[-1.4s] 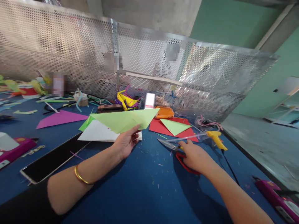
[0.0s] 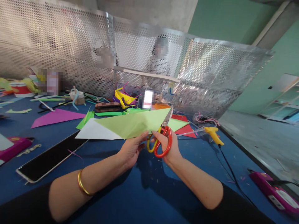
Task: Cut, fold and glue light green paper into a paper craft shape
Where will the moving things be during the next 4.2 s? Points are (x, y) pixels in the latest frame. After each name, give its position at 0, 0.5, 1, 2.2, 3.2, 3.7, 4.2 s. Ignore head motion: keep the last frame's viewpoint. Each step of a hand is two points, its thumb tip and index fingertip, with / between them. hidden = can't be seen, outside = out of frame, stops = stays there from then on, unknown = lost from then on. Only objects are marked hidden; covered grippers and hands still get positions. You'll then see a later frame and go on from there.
large folded light green paper: (133, 123) (164, 120) (159, 140) (138, 137) (141, 139) stops
red and yellow handled scissors: (163, 131) (198, 121) (191, 126) (173, 137) (170, 140) stops
left hand: (150, 132)/(149, 132) (151, 133)/(150, 142) (149, 126)/(148, 126) (146, 126)/(142, 122) (148, 129)/(144, 125) stops
right hand: (153, 129)/(157, 130) (184, 123)/(188, 124) (179, 130)/(181, 131) (164, 142)/(165, 130) (160, 144)/(163, 132) stops

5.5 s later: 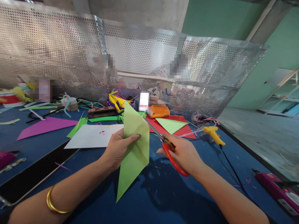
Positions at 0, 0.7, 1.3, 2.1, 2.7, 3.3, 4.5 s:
large folded light green paper: (135, 146) (134, 148) (135, 157) (137, 156) (147, 154) (135, 157) (137, 139)
red and yellow handled scissors: (167, 145) (172, 138) (170, 143) (162, 156) (175, 146) (165, 146) (175, 145)
left hand: (143, 135)/(139, 131) (140, 135)/(137, 130) (143, 141)/(142, 137) (148, 149)/(150, 154) (140, 134)/(152, 139) (146, 139)/(146, 138) (140, 142)/(148, 138)
right hand: (156, 150)/(160, 137) (160, 141)/(163, 134) (158, 147)/(161, 136) (158, 155)/(157, 139) (161, 148)/(167, 156) (155, 151)/(157, 142) (169, 144)/(162, 141)

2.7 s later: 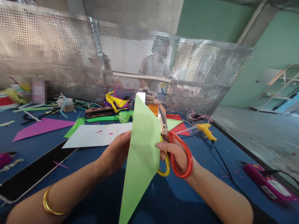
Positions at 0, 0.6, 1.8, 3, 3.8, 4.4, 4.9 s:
large folded light green paper: (143, 149) (132, 153) (132, 136) (154, 149) (142, 180) (142, 179) (136, 140)
red and yellow handled scissors: (168, 141) (160, 142) (168, 141) (175, 137) (163, 152) (166, 145) (187, 133)
left hand: (135, 131)/(147, 136) (142, 136)/(142, 136) (135, 139)/(143, 135) (142, 142)/(151, 133) (150, 156)/(147, 165) (150, 155)/(147, 162) (135, 127)/(134, 125)
right hand: (155, 143)/(161, 150) (151, 147)/(153, 139) (163, 140)/(157, 138) (165, 143)/(164, 133) (157, 158)/(151, 148) (156, 151)/(157, 142) (173, 130)/(177, 124)

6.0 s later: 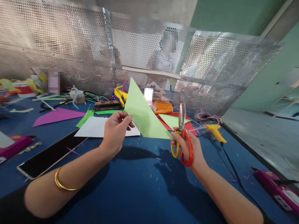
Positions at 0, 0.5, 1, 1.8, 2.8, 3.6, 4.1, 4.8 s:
large folded light green paper: (143, 116) (146, 119) (152, 127) (143, 160) (136, 147) stops
red and yellow handled scissors: (182, 137) (177, 143) (180, 140) (176, 139) (172, 151) stops
left hand: (133, 116)/(129, 119) (146, 133)/(145, 138) (155, 147)/(156, 141) (158, 142)/(157, 141) (147, 131)/(146, 130) stops
right hand: (171, 132)/(173, 129) (166, 137)/(166, 132) (166, 139)/(168, 141) (163, 145)/(165, 134) (162, 156)/(164, 143) (161, 158)/(163, 146) stops

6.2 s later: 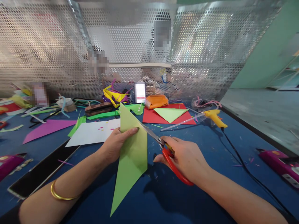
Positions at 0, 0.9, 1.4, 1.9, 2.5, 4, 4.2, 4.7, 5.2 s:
large folded light green paper: (132, 153) (131, 154) (131, 154) (129, 156) (129, 155) (136, 163) (135, 162) (133, 160) (137, 164)
left hand: (140, 130)/(140, 130) (140, 130)/(140, 133) (140, 130)/(140, 132) (139, 132)/(140, 134) (139, 131)/(140, 132) (146, 135)/(144, 139) (145, 135)/(144, 138) (141, 133)/(141, 133) (145, 137)/(145, 137)
right hand: (153, 158)/(161, 145) (152, 157)/(161, 151) (153, 158)/(160, 149) (153, 158)/(161, 154) (153, 158)/(164, 155) (153, 155)/(162, 154) (156, 150)/(164, 149) (155, 155)/(160, 144) (155, 153)/(160, 144)

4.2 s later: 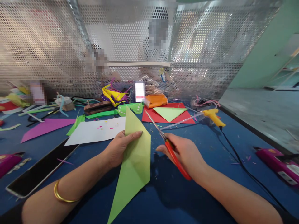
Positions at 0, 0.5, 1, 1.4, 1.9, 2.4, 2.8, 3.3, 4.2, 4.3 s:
red and yellow handled scissors: (167, 143) (166, 147) (164, 148) (164, 149) (163, 150) (163, 150) (164, 149) (164, 149) (174, 139) (173, 138)
left hand: (144, 134)/(144, 136) (141, 132)/(141, 132) (145, 135)/(144, 135) (145, 136)/(145, 136) (145, 136)/(145, 137) (144, 133)/(146, 135) (142, 129)/(145, 132) (144, 131)/(147, 135) (134, 125)/(138, 128) (132, 124)/(137, 128)
right hand: (155, 148)/(163, 147) (154, 153)/(160, 143) (154, 151)/(159, 142) (153, 152)/(159, 144) (151, 154)/(158, 145) (151, 154)/(161, 150) (151, 155)/(161, 151) (151, 154)/(161, 150) (174, 140)/(173, 135) (176, 141)/(172, 135)

